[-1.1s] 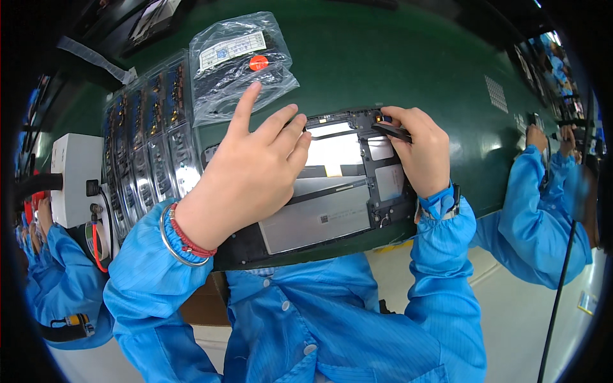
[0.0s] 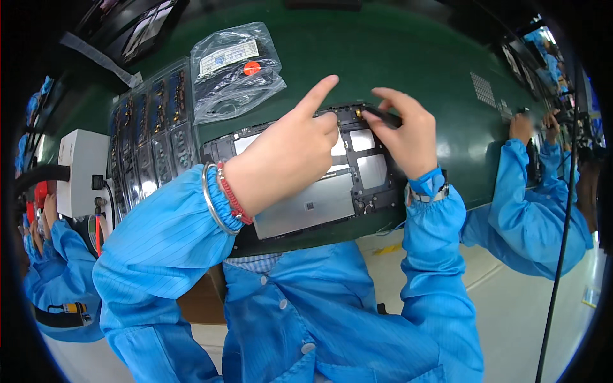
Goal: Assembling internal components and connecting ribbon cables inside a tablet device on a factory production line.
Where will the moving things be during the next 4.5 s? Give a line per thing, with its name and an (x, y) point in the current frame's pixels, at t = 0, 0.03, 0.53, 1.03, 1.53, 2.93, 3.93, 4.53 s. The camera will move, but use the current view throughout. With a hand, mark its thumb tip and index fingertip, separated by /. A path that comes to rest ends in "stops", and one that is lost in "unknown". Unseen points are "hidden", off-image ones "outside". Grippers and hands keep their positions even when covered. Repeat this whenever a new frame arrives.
open tablet chassis: (305, 174) (304, 175) (293, 177) (296, 190) (311, 200) (288, 168) (379, 25) outside
black tweezers: (383, 117) (391, 114) (323, 140) (325, 147) (406, 144) (309, 135) hidden hidden
black support tray: hidden hidden hidden (242, 201) (242, 201) (242, 201) (376, 32) (353, 2)
left hand: (299, 159)/(304, 149) (297, 160)/(301, 149) (294, 288)/(312, 278) (280, 253)/(289, 244) (350, 270)/(349, 251) (318, 218)/(321, 192) (210, 227)/(209, 204) (193, 232)/(168, 224)
right hand: (376, 117)/(378, 92) (377, 112)/(382, 86) (335, 130)/(300, 115) (340, 145)/(315, 135) (388, 142)/(367, 104) (324, 137)/(307, 110) (452, 64)/(446, 64) (397, 5)/(398, 16)

